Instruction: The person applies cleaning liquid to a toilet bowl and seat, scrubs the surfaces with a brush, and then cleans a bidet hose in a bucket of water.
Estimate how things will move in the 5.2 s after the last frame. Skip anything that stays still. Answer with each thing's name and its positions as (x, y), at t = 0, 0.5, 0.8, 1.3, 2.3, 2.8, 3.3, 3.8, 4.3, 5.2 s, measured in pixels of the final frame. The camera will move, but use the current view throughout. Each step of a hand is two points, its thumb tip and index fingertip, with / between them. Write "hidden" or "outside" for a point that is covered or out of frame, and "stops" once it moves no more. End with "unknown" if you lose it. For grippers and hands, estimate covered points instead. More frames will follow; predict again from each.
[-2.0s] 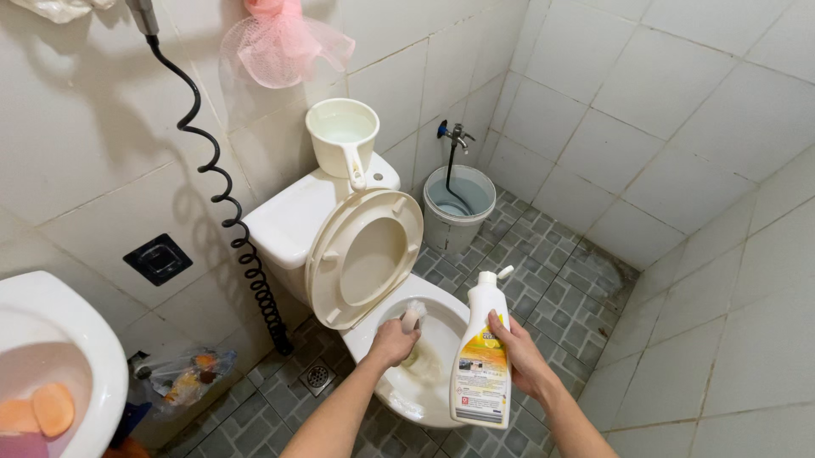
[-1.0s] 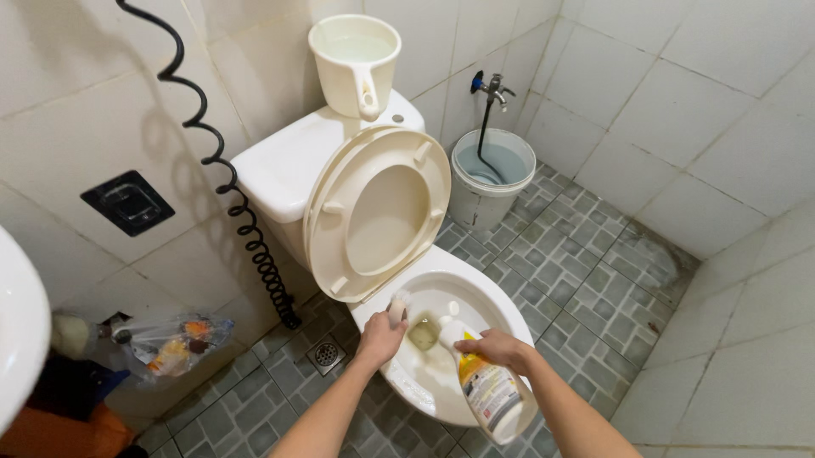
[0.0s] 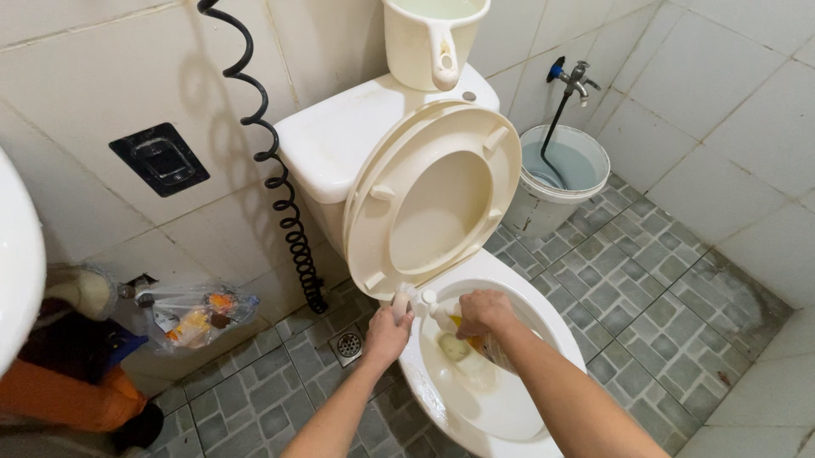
white cleaner bottle with yellow label: (484, 341) (496, 328) (503, 320) (548, 317) (634, 417) outside outside (545, 410) (517, 351) (576, 317)
white hand scrub brush: (400, 305) (409, 301) (411, 301) (417, 306) (461, 333) (460, 348) (441, 354) (410, 351) (395, 346) (426, 325)
left hand: (411, 314)/(397, 316) (419, 309)/(406, 310) (420, 308)/(406, 309) (429, 312)/(411, 310) (472, 343)/(454, 341) (472, 360)/(453, 354) (454, 366)/(435, 357) (422, 362)/(404, 359) (409, 354)/(391, 352) (437, 332)/(418, 333)
right hand: (460, 340)/(469, 315) (474, 324)/(481, 303) (482, 312)/(490, 293) (523, 313)/(529, 300) (601, 398)/(598, 391) (592, 441)/(595, 428) (550, 450)/(550, 435) (507, 397)/(506, 389) (486, 344)/(484, 340) (537, 297)/(540, 295)

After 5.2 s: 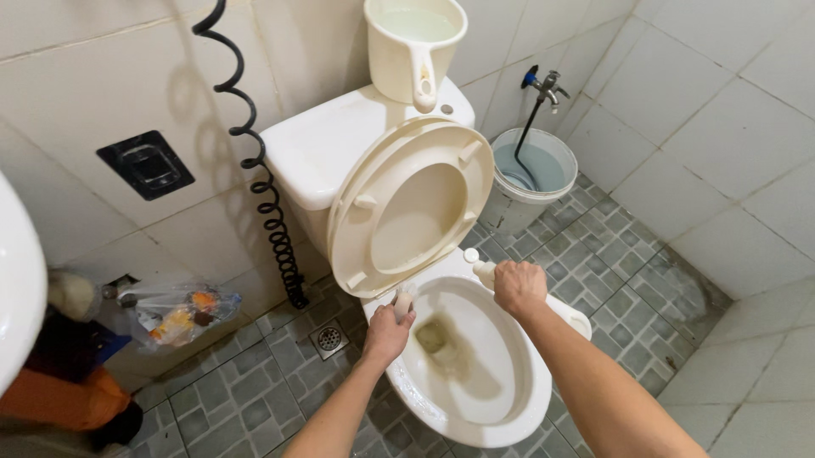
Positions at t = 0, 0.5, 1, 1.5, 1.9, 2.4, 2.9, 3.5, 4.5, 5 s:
white cleaner bottle with yellow label: (536, 300) (587, 342) (613, 417) (570, 437) (534, 397) (493, 367) (510, 315) (498, 259) (480, 236) (517, 286)
white hand scrub brush: (402, 305) (434, 299) (451, 318) (440, 321) (415, 309) (387, 288) (395, 272) (381, 206) (390, 211) (405, 203)
cream toilet seat and lid: (413, 209) (413, 209) (413, 209) (413, 209) (413, 209) (413, 209) (406, 211) (400, 211) (398, 222) (406, 214)
left hand: (413, 312)/(396, 313) (444, 310)/(426, 306) (461, 330)/(444, 323) (451, 335)/(432, 329) (426, 326)/(407, 319) (393, 308)/(373, 293) (403, 281)/(381, 275) (379, 183)/(367, 188) (387, 192)/(379, 196) (410, 214)/(395, 202)
right hand: (503, 282)/(506, 280) (556, 321)/(555, 317) (572, 384)/(570, 382) (527, 410)/(526, 403) (494, 381)/(493, 376) (468, 354)/(485, 319) (485, 302)/(500, 271) (494, 236)/(498, 226) (479, 205)/(479, 201) (504, 248)/(507, 246)

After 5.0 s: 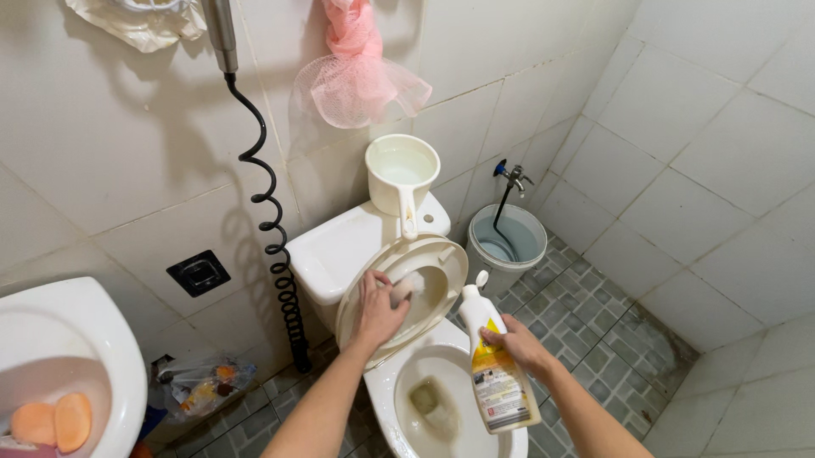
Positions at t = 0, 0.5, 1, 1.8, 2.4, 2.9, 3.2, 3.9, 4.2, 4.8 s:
white cleaner bottle with yellow label: (494, 361) (509, 403) (496, 427) (464, 403) (483, 421) (529, 440) (554, 426) (520, 372) (500, 362) (480, 379)
white hand scrub brush: (402, 293) (419, 348) (396, 377) (380, 390) (392, 395) (412, 396) (421, 391) (391, 383) (382, 379) (379, 386)
left hand: (406, 302)/(395, 291) (426, 362)/(408, 350) (401, 390)/(390, 382) (387, 402)/(376, 392) (397, 407)/(387, 397) (418, 409)/(408, 398) (427, 405)/(415, 394) (398, 393)/(389, 380) (388, 390)/(379, 376) (385, 398)/(376, 383)
right hand: (482, 330)/(486, 326) (487, 365)/(494, 372) (475, 442)/(480, 399) (447, 403)/(443, 394) (463, 426)/(460, 415) (504, 444)/(501, 431) (522, 420)/(521, 414) (495, 364)/(495, 359) (472, 351)/(473, 347) (455, 374)/(453, 368)

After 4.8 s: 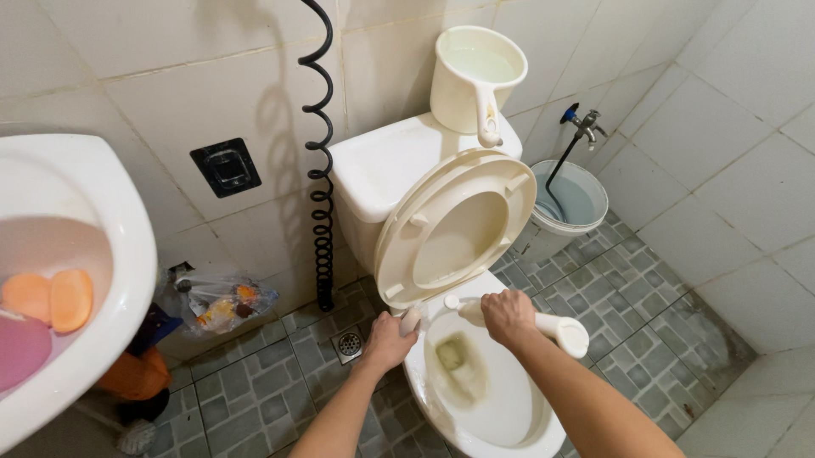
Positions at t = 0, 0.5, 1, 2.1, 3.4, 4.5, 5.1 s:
white cleaner bottle with yellow label: (528, 324) (558, 375) (551, 379) (562, 291) (561, 355) (516, 439) (504, 440)
white hand scrub brush: (409, 322) (415, 321) (439, 269) (443, 224) (451, 304) (453, 335) (452, 332)
cream toilet seat and lid: (456, 230) (456, 230) (449, 225) (457, 229) (501, 313) (463, 344) (463, 341)
left hand: (415, 335)/(404, 319) (424, 336)/(408, 322) (445, 287)/(432, 274) (452, 223)/(439, 214) (473, 297)/(453, 289) (467, 336)/(457, 320) (467, 332)/(456, 319)
right hand: (499, 317)/(496, 310) (525, 367)/(521, 356) (530, 371)/(547, 338) (561, 273)/(559, 270) (565, 326)/(550, 324) (520, 418)/(516, 413) (513, 420)/(506, 415)

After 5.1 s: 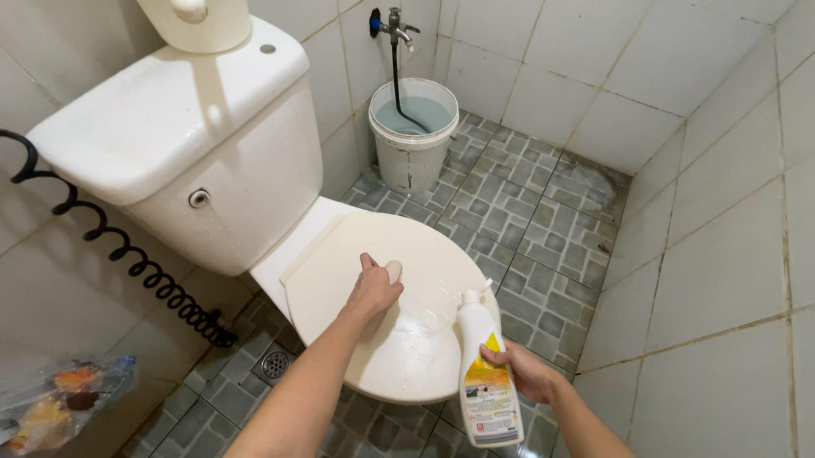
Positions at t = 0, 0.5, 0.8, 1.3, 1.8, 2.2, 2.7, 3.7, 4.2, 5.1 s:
white cleaner bottle with yellow label: (484, 371) (487, 355) (486, 316) (498, 239) (500, 156) (425, 143) (365, 132) (242, 20) outside outside
white hand scrub brush: (383, 295) (385, 287) (379, 272) (367, 242) (341, 232) (294, 224) (243, 221) (190, 231) (192, 238) (193, 253)
left hand: (398, 287)/(383, 280) (401, 277)/(383, 271) (396, 263)/(378, 257) (382, 230)/(360, 225) (355, 219)/(324, 214) (315, 209)/(289, 192) (264, 210)/(232, 197) (206, 206)/(178, 204) (213, 208)/(180, 217) (209, 225)/(179, 231)
right hand: (482, 348)/(476, 346) (478, 330)/(477, 332) (478, 293)/(473, 292) (484, 205)/(474, 212) (460, 112)/(453, 133) (374, 113)/(383, 139) (311, 125)/(339, 140) (188, 50)/(213, 24) (132, 32)/(133, 10) outside

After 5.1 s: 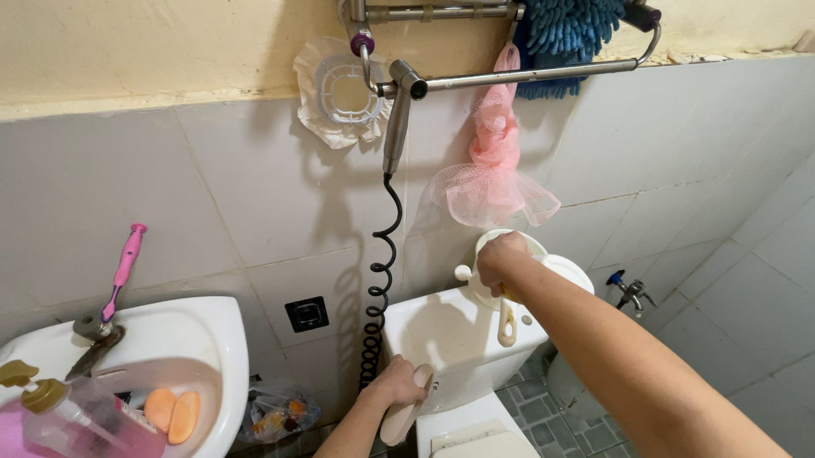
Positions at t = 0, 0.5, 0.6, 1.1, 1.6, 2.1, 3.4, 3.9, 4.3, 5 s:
white cleaner bottle with yellow label: (532, 280) (527, 286) (530, 290) (552, 337) (630, 366) (629, 304) (621, 329) (579, 385) (580, 406) (573, 427)
white hand scrub brush: (409, 402) (409, 401) (411, 402) (432, 417) (470, 397) (485, 384) (510, 401) (511, 411) (520, 409) (533, 451)
left hand: (427, 398)/(408, 379) (427, 400)/(412, 382) (428, 402)/(413, 379) (447, 421)/(436, 398) (488, 400)/(474, 377) (503, 380)/(483, 361) (523, 405)/(502, 394) (522, 412)/(506, 397) (534, 412)/(512, 398) (548, 451)/(523, 446)
right hand: (503, 295)/(501, 277) (493, 297)/(494, 277) (495, 301)/(498, 282) (515, 337)/(528, 325) (592, 361)/(612, 354) (598, 313)/(602, 290) (598, 319)/(603, 307) (586, 393)/(581, 368) (590, 414)/(579, 388) (585, 433)/(563, 406)

